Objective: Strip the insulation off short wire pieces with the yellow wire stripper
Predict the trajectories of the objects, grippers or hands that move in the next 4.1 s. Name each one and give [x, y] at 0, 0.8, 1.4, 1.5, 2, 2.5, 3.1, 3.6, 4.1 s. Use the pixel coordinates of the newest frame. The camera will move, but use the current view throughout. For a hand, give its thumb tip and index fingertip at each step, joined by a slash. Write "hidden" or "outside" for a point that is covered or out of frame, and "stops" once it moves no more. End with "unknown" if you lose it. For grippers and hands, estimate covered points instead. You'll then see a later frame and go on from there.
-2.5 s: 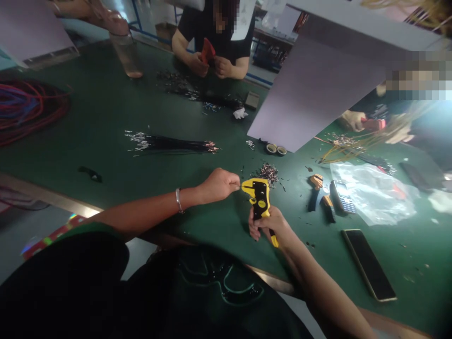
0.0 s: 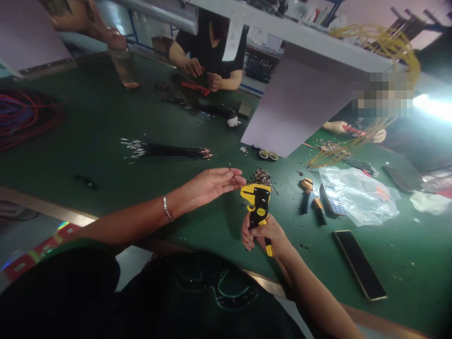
yellow and black wire stripper: [261, 210] [236, 230] [235, 247] [239, 271] [234, 224] stops
short black wire piece: [233, 175] [235, 188] [230, 186] [220, 167] [221, 164] [224, 168] [230, 175] [229, 175] [231, 182]
left hand: [234, 175]/[240, 174] [236, 195]/[234, 199] [230, 185]/[228, 189] [226, 174]/[225, 178] [221, 164]/[224, 166] [225, 168]/[229, 170] [230, 173]/[234, 177] [229, 174]/[235, 176] [231, 185]/[234, 185]
right hand: [250, 234]/[249, 227] [246, 241]/[245, 240] [244, 248]/[238, 244] [245, 245]/[241, 243] [241, 229]/[237, 217] [234, 208]/[232, 200] [230, 196]/[227, 196] [232, 197]/[229, 199] [232, 194]/[235, 202]

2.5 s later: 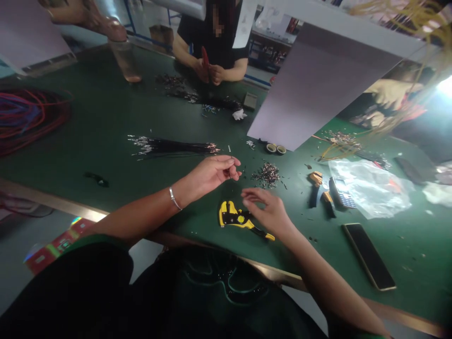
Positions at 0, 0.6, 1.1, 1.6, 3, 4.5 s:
short black wire piece: [234, 163] [240, 169] [239, 170] [241, 177] [239, 180] [239, 175]
left hand: [235, 163]/[240, 165] [240, 167]/[244, 171] [240, 168]/[246, 170] [241, 179]/[245, 179] [237, 181]/[242, 179] [241, 177]/[240, 178]
right hand: [245, 202]/[241, 194] [240, 191]/[237, 191] [242, 191]/[239, 193] [242, 188]/[244, 196] [244, 190]/[243, 196] [243, 185]/[245, 187]

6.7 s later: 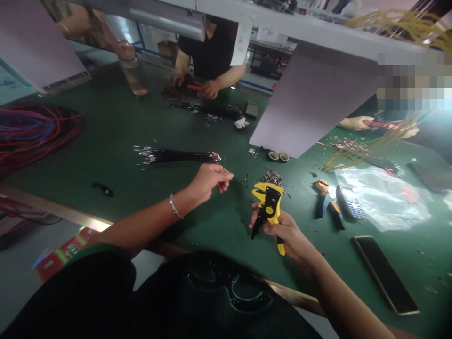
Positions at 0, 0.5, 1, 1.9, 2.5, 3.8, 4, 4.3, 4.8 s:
yellow and black wire stripper: [269, 209] [254, 206] [252, 205] [251, 204] [250, 205] [250, 204] [250, 205] [251, 205] [253, 203]
left hand: [233, 176]/[230, 179] [234, 177]/[229, 181] [235, 178]/[230, 182] [234, 179]/[229, 182] [234, 179]/[229, 182] [233, 180]/[231, 182] [233, 180]/[231, 182] [234, 180]/[230, 184] [230, 171]/[237, 169]
right hand: [267, 231]/[257, 209] [250, 226]/[242, 205] [246, 223]/[239, 201] [248, 229]/[238, 208] [246, 227]/[237, 207] [240, 220]/[238, 207] [240, 219]/[239, 208] stops

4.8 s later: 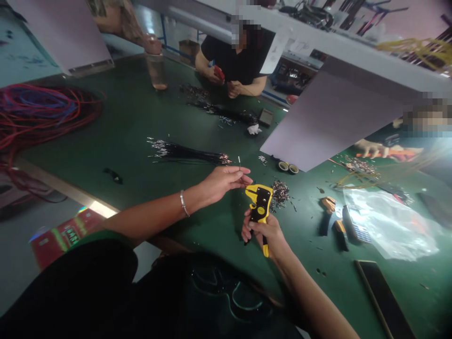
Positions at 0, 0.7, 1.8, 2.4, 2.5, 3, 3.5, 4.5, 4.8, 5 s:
yellow and black wire stripper: [261, 210] [252, 216] [251, 218] [229, 233] stops
short black wire piece: [241, 171] [238, 180] [230, 168] [232, 171] [234, 173] [242, 183] [244, 181] [249, 195] stops
left hand: [241, 174]/[248, 173] [241, 181]/[243, 186] [233, 165]/[237, 167] [235, 167]/[238, 167] [236, 170]/[240, 170] [242, 179]/[247, 179] [244, 178]/[248, 181] [253, 190]/[255, 195] [250, 193]/[251, 197] [250, 194]/[250, 198]
right hand: [247, 224]/[247, 214] [243, 235]/[243, 226] [250, 232]/[247, 221] [238, 238]/[236, 225] [243, 227]/[241, 216] [249, 200]/[244, 198] [252, 201]/[251, 200] [252, 206]/[248, 210] [251, 205]/[250, 215] [250, 206]/[251, 216]

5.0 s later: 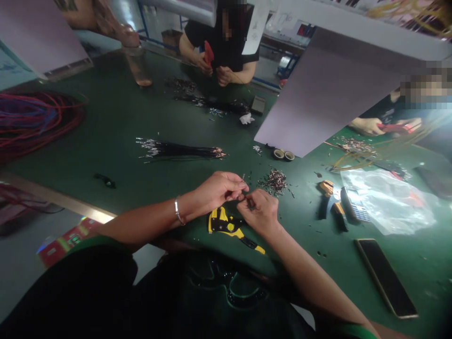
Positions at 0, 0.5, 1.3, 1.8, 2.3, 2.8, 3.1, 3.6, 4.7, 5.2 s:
yellow and black wire stripper: [231, 227] [231, 227] [231, 227] [231, 227] [231, 227] [231, 227] [229, 228] [234, 223] [277, 194] [272, 196]
short black wire piece: [242, 190] [240, 191] [233, 169] [216, 188] [203, 206] [207, 221] [210, 213] [227, 206] [248, 190] [243, 183]
left hand: [243, 186]/[242, 190] [244, 188]/[241, 191] [235, 165]/[239, 167] [213, 179]/[223, 175] [213, 205]/[214, 211] [215, 215]/[217, 223] [220, 211]/[219, 213] [239, 198]/[236, 198] [258, 181]/[258, 184] [257, 177]/[256, 180]
right hand: [245, 198]/[246, 208] [245, 198]/[246, 208] [242, 194]/[241, 197] [238, 205]/[235, 206] [222, 208]/[218, 212] [228, 215]/[226, 218] [227, 245]/[229, 221] [246, 238]/[242, 216] [275, 219]/[270, 196] [273, 222]/[266, 201]

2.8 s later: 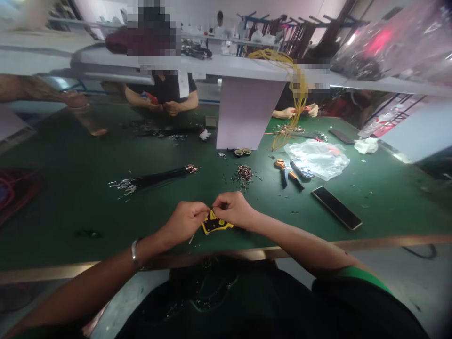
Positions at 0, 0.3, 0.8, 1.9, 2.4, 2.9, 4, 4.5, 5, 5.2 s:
yellow and black wire stripper: [221, 222] [223, 224] [226, 219] [248, 182] [245, 185] [244, 186] [252, 183] [250, 185] [246, 188] [247, 189]
short black wire piece: [201, 221] [201, 215] [212, 203] [226, 187] [220, 183] [221, 184] [223, 188] [227, 190] [233, 194] [234, 197]
left hand: [206, 213]/[210, 220] [208, 209]/[209, 212] [218, 193]/[217, 195] [229, 178]/[231, 180] [228, 175]/[227, 178] [229, 178]/[229, 180] [231, 180]/[232, 182] [235, 183]/[234, 184] [238, 187]/[236, 190] [238, 189]/[237, 192]
right hand: [216, 211]/[215, 214] [225, 236]/[221, 217] [239, 226]/[229, 210] [253, 200]/[243, 186] [252, 203]/[241, 190] [251, 204]/[239, 190] [253, 200]/[244, 188] [251, 201]/[242, 190] [249, 205]/[242, 194] [249, 207]/[243, 197]

